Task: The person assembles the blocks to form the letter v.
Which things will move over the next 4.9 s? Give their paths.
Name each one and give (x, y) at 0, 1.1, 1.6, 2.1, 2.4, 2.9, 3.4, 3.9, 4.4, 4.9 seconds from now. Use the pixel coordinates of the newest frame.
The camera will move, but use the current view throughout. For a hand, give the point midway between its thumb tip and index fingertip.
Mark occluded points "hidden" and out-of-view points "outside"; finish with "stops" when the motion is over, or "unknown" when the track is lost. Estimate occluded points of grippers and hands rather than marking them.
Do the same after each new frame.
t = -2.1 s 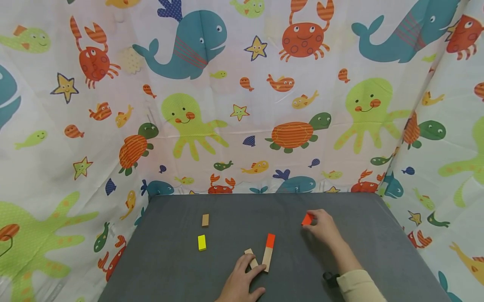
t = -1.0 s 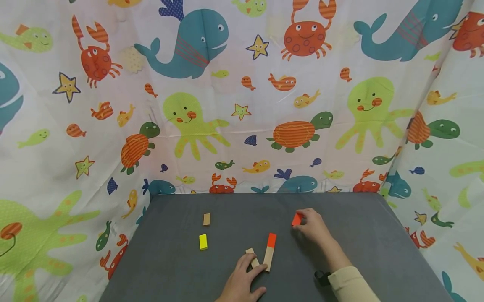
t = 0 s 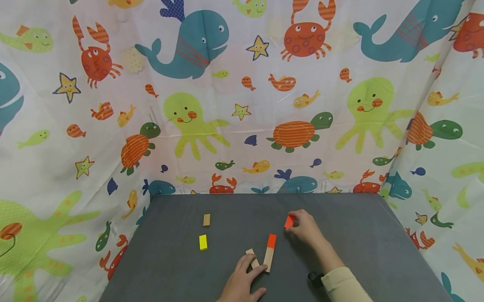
red-orange block: (289, 222) (280, 223) (276, 224) (274, 225) (274, 226) stops
right hand: (289, 221) (280, 222) (276, 223) (273, 224) (273, 225) (273, 226) (273, 226) (273, 225) (273, 224) (274, 232)

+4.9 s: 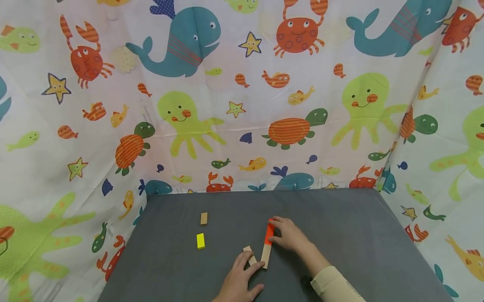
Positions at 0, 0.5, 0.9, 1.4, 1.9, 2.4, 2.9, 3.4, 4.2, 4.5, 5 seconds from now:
left hand: (268, 273) (268, 273) (268, 271) (268, 268) (256, 254) (246, 246) (235, 237) (224, 232) (208, 237) (205, 240) (205, 241)

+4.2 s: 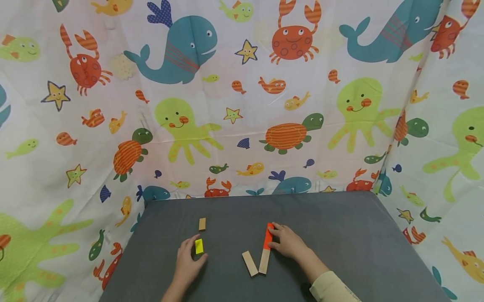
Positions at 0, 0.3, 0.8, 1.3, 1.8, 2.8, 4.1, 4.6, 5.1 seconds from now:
yellow block: (199, 246) (199, 246) (199, 246) (201, 250) (203, 250) (217, 244) (227, 241) (233, 241) (236, 243)
left hand: (206, 242) (204, 245) (203, 246) (205, 248) (208, 248) (222, 242) (232, 239) (237, 239) (241, 241)

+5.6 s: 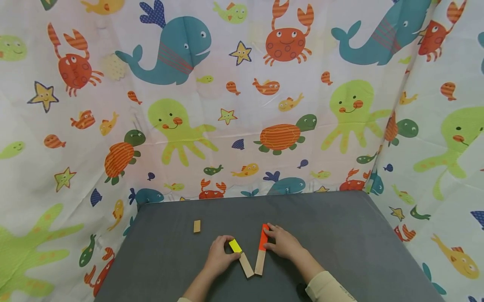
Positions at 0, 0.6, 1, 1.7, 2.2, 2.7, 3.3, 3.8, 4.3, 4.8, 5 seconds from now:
left hand: (240, 245) (241, 245) (241, 246) (239, 243) (240, 242) (231, 235) (217, 230) (208, 226) (199, 223) stops

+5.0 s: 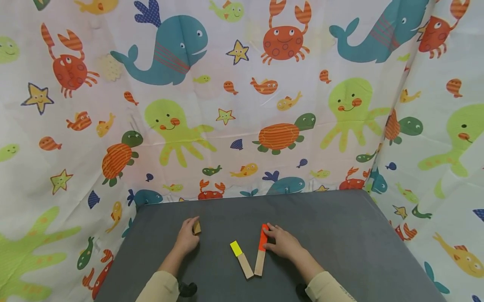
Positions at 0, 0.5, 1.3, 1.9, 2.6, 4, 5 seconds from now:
small brown wooden block: (197, 227) (197, 229) (202, 227) (213, 225) (224, 229) (231, 235) (230, 235)
left hand: (199, 226) (202, 225) (206, 224) (217, 223) (228, 227) (235, 234) (233, 231)

